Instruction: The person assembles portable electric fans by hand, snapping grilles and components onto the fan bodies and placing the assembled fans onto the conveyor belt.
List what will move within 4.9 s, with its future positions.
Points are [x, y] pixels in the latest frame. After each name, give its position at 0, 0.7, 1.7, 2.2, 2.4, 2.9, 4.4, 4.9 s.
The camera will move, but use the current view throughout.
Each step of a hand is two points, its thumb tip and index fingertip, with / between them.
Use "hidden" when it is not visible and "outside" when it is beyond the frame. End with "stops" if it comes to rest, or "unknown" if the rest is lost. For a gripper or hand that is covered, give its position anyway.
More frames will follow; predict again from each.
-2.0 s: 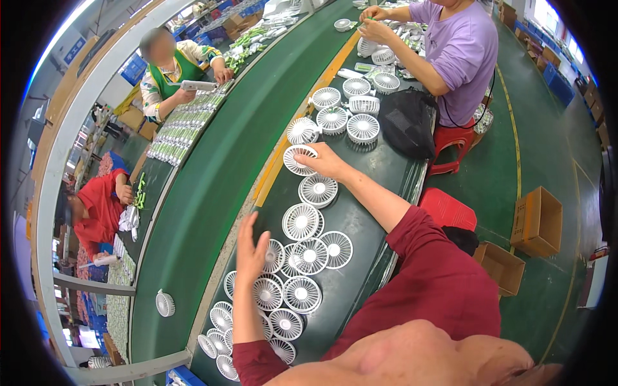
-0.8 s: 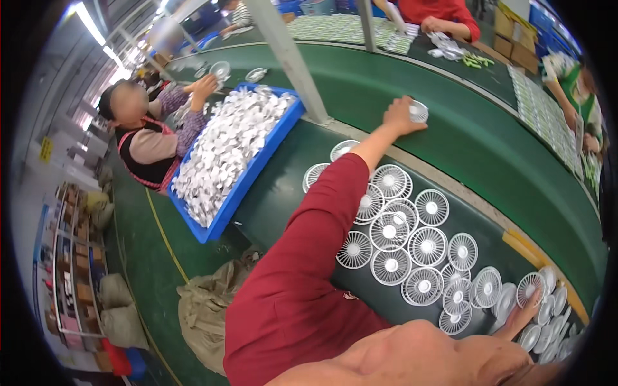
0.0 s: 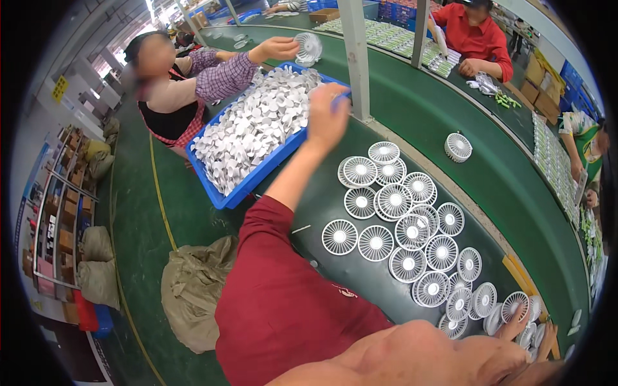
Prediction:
white fan body with green circuit board: [458, 148] [467, 155] [486, 223] [504, 233] [502, 227] [502, 242] [472, 209] [463, 205]
round white fan grille: [516, 308] [503, 300] [506, 296] stops
round white fan grille: [460, 145] [469, 153] [487, 226] [502, 235] [498, 226] [496, 239] [476, 214] [465, 207]
left hand: [342, 103]/[342, 92] [463, 150]/[452, 131] [467, 184]/[478, 199] [482, 220]/[485, 209] [474, 212]/[478, 200] [474, 225]/[477, 209] [451, 209]/[465, 191] [446, 206]/[456, 191]
right hand: [521, 306]/[525, 299] [504, 300]/[515, 294] [452, 224]/[485, 204] [485, 223]/[486, 205] [478, 208]/[478, 188] [482, 210]/[468, 194] [453, 219]/[478, 190] [456, 216]/[460, 187]

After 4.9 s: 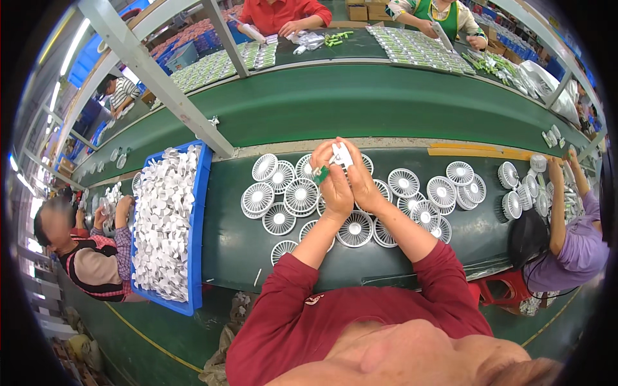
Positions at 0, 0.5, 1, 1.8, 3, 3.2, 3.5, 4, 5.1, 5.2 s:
white fan body with green circuit board: [339, 157] [346, 163] [320, 151] [343, 157] [358, 166] [361, 166] [373, 178] [367, 173] [377, 179] [373, 179]
round white fan grille: [460, 174] [460, 174] [460, 174] [460, 174] [460, 174] [460, 174] [460, 174] [460, 174] [392, 179] [385, 179]
round white fan grille: [346, 155] [357, 161] [327, 146] [358, 157] [396, 163] stops
left hand: [335, 167]/[336, 147] [352, 166]/[349, 152] [293, 137]/[315, 128] [327, 145]/[337, 141] [336, 147]/[360, 143] [338, 142]/[365, 142] [372, 162]/[378, 149] [357, 151]/[371, 147] [363, 159]/[379, 157] [358, 162]/[372, 158]
right hand: [351, 165]/[339, 140] [357, 148]/[334, 155] [345, 148]/[339, 148] [343, 170]/[354, 140] [447, 178]/[458, 164] [445, 172]/[456, 157] [390, 176]/[388, 174] [408, 169]/[410, 161] [374, 203]/[385, 157] [372, 201]/[381, 159]

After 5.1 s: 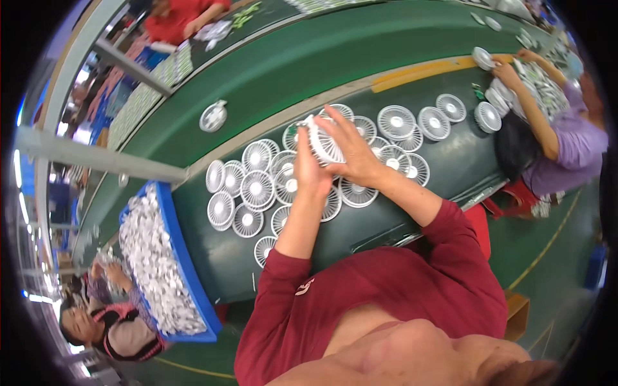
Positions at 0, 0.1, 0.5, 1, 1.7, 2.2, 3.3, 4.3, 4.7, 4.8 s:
white fan body with green circuit board: [322, 143] [317, 145] [314, 140] [312, 139] [324, 125] [338, 146] [404, 31] stops
white fan body with green circuit board: [213, 118] [213, 118] [213, 118] [213, 118] [213, 118] [213, 118] [213, 118] [252, 82] [234, 120] [262, 119]
round white fan grille: [329, 141] [324, 143] [318, 139] [319, 137] [332, 122] [344, 144] [405, 28] stops
round white fan grille: [396, 122] [396, 122] [396, 122] [396, 122] [396, 122] [396, 122] [396, 122] [378, 97] [334, 112] [325, 119]
left hand: [297, 130]/[314, 119] [292, 135]/[307, 124] [297, 140]/[301, 127] [293, 130]/[304, 121] [333, 141]/[307, 116] [349, 160]/[332, 129] [291, 111]/[282, 100] [277, 85]/[281, 86] [285, 120]/[285, 110] [295, 126]/[287, 117]
right hand: [322, 173]/[317, 119] [318, 171]/[313, 123] [318, 155]/[310, 123] [316, 158]/[313, 117] [325, 130]/[325, 102] [343, 100]/[327, 108] [375, 72]/[377, 69] [382, 110]/[374, 90] [352, 93]/[332, 108] [338, 101]/[328, 113]

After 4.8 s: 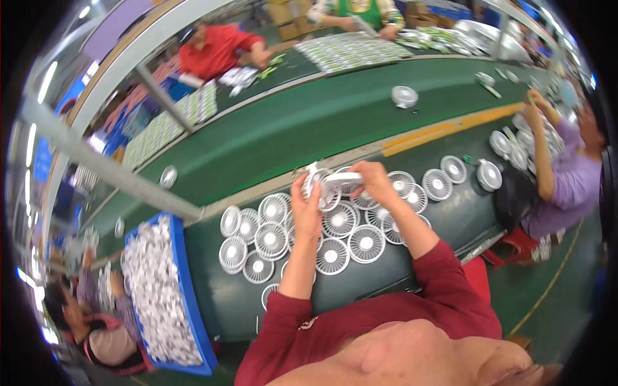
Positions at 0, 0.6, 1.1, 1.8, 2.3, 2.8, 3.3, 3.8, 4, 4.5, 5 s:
white fan body with green circuit board: [321, 189] [328, 190] [320, 197] [309, 197] [304, 203] [315, 202] [315, 196] [333, 150] [375, 121] [411, 114] [411, 114]
white fan body with green circuit board: [168, 178] [168, 178] [168, 178] [168, 178] [168, 178] [168, 178] [168, 178] [168, 178] [168, 178] [168, 178] [226, 147]
round white fan grille: [343, 180] [326, 187] [311, 200] [300, 198] [300, 203] [319, 200] [319, 195] [336, 148] [376, 120] [412, 113] [412, 113]
left hand: [314, 184]/[307, 173] [298, 184]/[311, 172] [293, 191]/[297, 183] [298, 195]/[287, 179] [290, 192]/[290, 178] [323, 203]/[304, 183] [302, 195]/[295, 181] [315, 185]/[290, 168] [298, 193]/[274, 174] [235, 157]/[221, 153] [219, 154]/[214, 152]
right hand: [356, 164]/[345, 173] [326, 189]/[326, 159] [312, 217]/[310, 172] [318, 202]/[304, 176] [310, 218]/[308, 176] [325, 188]/[306, 184] [318, 208]/[317, 174] [329, 158]/[338, 134] [360, 148]/[367, 122] [347, 202]/[344, 179] [335, 206]/[336, 184]

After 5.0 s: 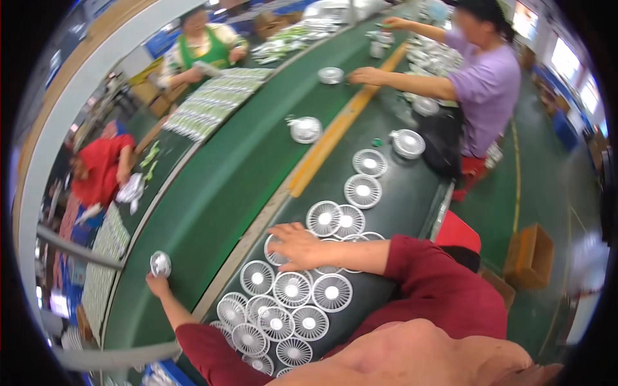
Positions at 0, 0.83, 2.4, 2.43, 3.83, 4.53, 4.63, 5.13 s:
white fan body with green circuit board: [160, 264] [347, 269] [306, 168] [297, 147] stops
round white fan grille: [280, 249] [280, 263] [305, 166] [297, 144] stops
round white fan grille: [362, 191] [362, 191] [362, 191] [362, 191] [325, 224] [329, 220] [330, 218] [337, 155]
left hand: [160, 267]/[155, 268] [230, 265]/[241, 246] [283, 309]/[273, 298] [286, 313]/[278, 302] [299, 311]/[283, 302] [301, 311]/[284, 300] [301, 312]/[283, 302] [299, 314]/[281, 304]
right hand: [283, 268]/[272, 248] [268, 290]/[246, 257] [285, 192]/[282, 165] [297, 188]/[293, 165] [300, 206]/[291, 201] [328, 218]/[307, 198] [327, 215]/[310, 198] [331, 169]/[334, 152]

